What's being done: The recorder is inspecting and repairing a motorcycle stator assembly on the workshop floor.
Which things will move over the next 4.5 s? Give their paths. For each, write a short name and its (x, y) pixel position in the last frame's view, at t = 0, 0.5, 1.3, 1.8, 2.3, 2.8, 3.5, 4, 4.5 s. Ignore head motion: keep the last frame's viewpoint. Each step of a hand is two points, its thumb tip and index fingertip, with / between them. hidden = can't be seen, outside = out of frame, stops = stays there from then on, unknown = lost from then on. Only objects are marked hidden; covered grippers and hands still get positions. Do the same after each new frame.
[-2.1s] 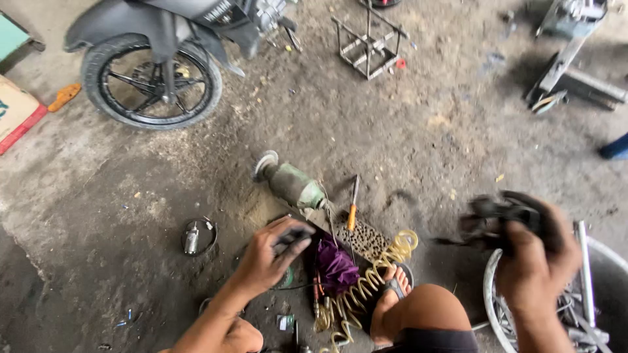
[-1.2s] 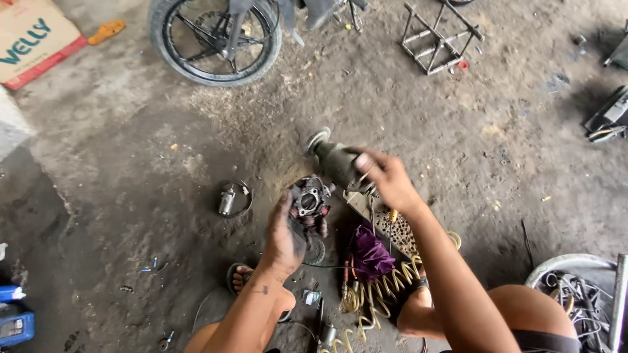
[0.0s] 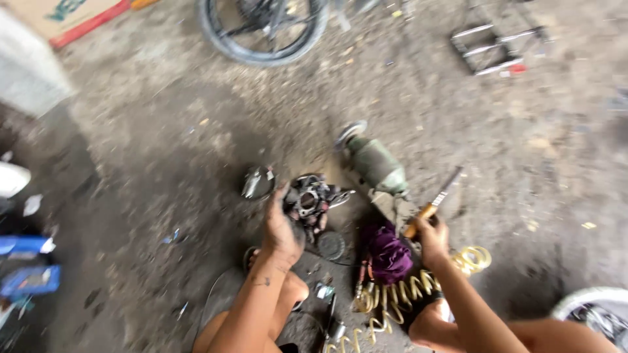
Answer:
round motorcycle stator with coils: (309, 202) (262, 223) (279, 240) (277, 232) (268, 234) (281, 233) (292, 234) (284, 236) (293, 235)
soldering iron with orange handle: (433, 205) (339, 221) (379, 281) (374, 274) (374, 276) (356, 284) (353, 287) stops
left hand: (290, 180)/(310, 178) (236, 216)/(249, 209) (249, 227)/(283, 220) (249, 226)/(262, 220) (237, 226)/(260, 213) (249, 228)/(270, 217) (260, 230)/(276, 215) (260, 222)/(282, 223) (265, 224)/(278, 214)
right hand: (417, 218)/(423, 214) (346, 258)/(344, 244) (393, 318)/(396, 301) (392, 313)/(395, 294) (391, 314)/(388, 305) (379, 327)/(378, 320) (375, 329)/(371, 318) (375, 332)/(372, 310) (372, 331)/(373, 328)

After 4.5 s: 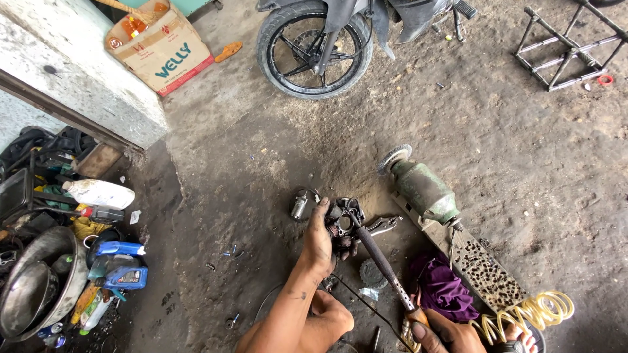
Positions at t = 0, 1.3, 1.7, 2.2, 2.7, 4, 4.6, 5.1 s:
round motorcycle stator with coils: (344, 223) (344, 224) (343, 225) (338, 223) (340, 224) (334, 217) (317, 213) (322, 217)
soldering iron with orange handle: (394, 282) (395, 285) (395, 285) (394, 284) (393, 286) (417, 276) (397, 291) (394, 295)
left hand: (320, 207)/(329, 200) (320, 201)/(344, 206) (319, 204)/(330, 196) (312, 205)/(330, 198) (313, 207)/(323, 199) (308, 195)/(326, 185) (291, 189)/(310, 195) (294, 190)/(326, 194)
right hand: (416, 330)/(414, 328) (420, 328)/(412, 325) (419, 328)/(410, 327) (417, 328)/(409, 325) (417, 328)/(409, 331) (434, 326)/(426, 312) (422, 340)/(422, 318) (418, 340)/(421, 323)

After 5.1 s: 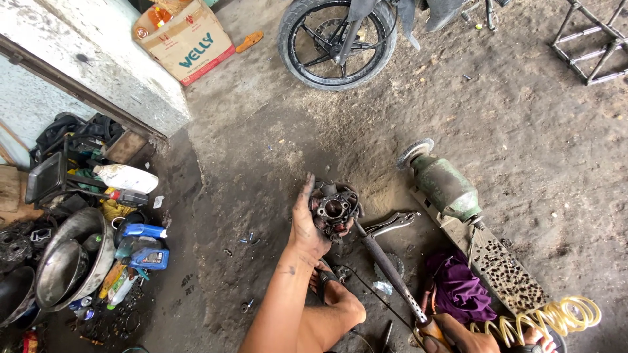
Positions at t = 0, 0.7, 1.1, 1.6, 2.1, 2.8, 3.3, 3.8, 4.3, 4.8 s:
round motorcycle stator with coils: (334, 209) (345, 216) (346, 201) (357, 202) (343, 194) (356, 215) stops
soldering iron with orange handle: (404, 292) (405, 286) (426, 280) (443, 270) (435, 273) (410, 286) (409, 286) (409, 287) (409, 288) (405, 290)
left hand: (307, 181)/(338, 186) (318, 199)/(332, 187) (356, 202)/(355, 177) (384, 219)/(334, 171) (363, 211)/(329, 156) (327, 202)/(339, 190) (331, 198)/(343, 187) (334, 196)/(352, 192) (333, 197)/(347, 186) (336, 194)/(354, 200)
right hand: (427, 338)/(432, 321) (429, 336)/(430, 319) (441, 326)/(438, 322) (455, 312)/(449, 300) (448, 318)/(438, 309) (433, 338)/(433, 312) (435, 341)/(434, 314) (436, 341)/(431, 314) (436, 340)/(430, 314) (431, 341)/(424, 315)

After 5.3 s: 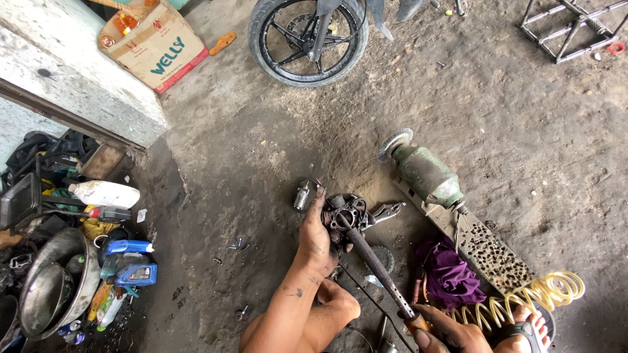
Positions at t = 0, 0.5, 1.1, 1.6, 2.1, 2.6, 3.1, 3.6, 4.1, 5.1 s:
left hand: (316, 198)/(330, 188) (322, 198)/(330, 189) (327, 197)/(344, 210) (324, 204)/(335, 195) (325, 197)/(343, 199) (327, 198)/(342, 203) (325, 202)/(336, 195) (326, 201)/(338, 193) (326, 199)/(346, 199) (319, 194)/(341, 199)

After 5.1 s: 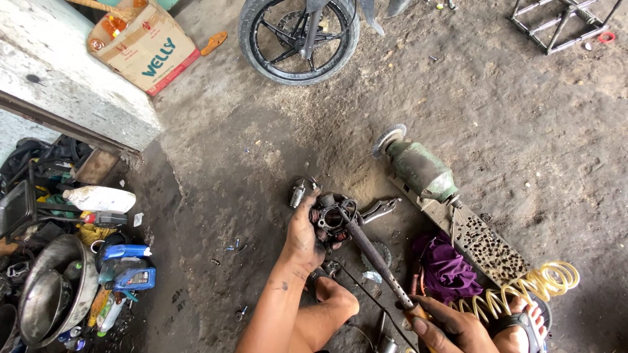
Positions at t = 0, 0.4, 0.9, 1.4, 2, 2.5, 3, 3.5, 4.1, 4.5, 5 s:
soldering iron with orange handle: (391, 281) (383, 284) (380, 284) (378, 284) (379, 284) (379, 284) (378, 284) (379, 283) (382, 282) (385, 281) (387, 281)
left hand: (313, 194)/(334, 198) (311, 198)/(332, 194) (306, 201)/(330, 196) (309, 201)/(332, 196) (307, 198)/(329, 192) (309, 200)/(331, 196) (306, 198)/(329, 196) (304, 198)/(327, 195) (308, 196)/(332, 195) (305, 196)/(326, 195) (305, 197)/(320, 194)
right hand: (420, 327)/(411, 304) (411, 331)/(405, 311) (406, 332)/(397, 315) (405, 328)/(394, 316) (403, 327)/(395, 312) (403, 325)/(392, 312) (402, 324)/(390, 313) (407, 321)/(393, 321) (416, 318)/(399, 311) (414, 312)/(396, 318) (416, 311)/(400, 312)

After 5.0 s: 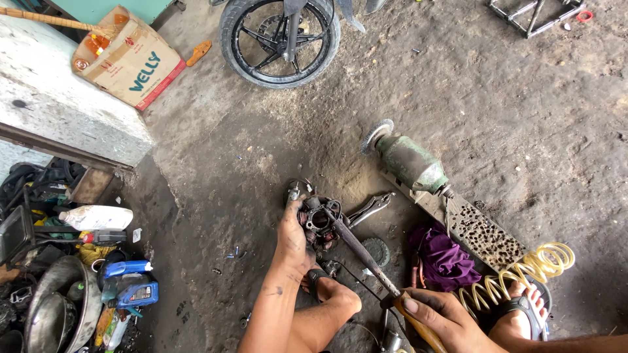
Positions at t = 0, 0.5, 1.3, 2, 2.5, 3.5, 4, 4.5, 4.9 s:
right hand: (412, 306)/(397, 307) (414, 306)/(399, 306) (418, 304)/(402, 312) (426, 306)/(411, 303) (423, 306)/(407, 303) (423, 310)/(408, 305) (420, 310)/(406, 306) (413, 312)/(394, 310) (413, 314)/(398, 308)

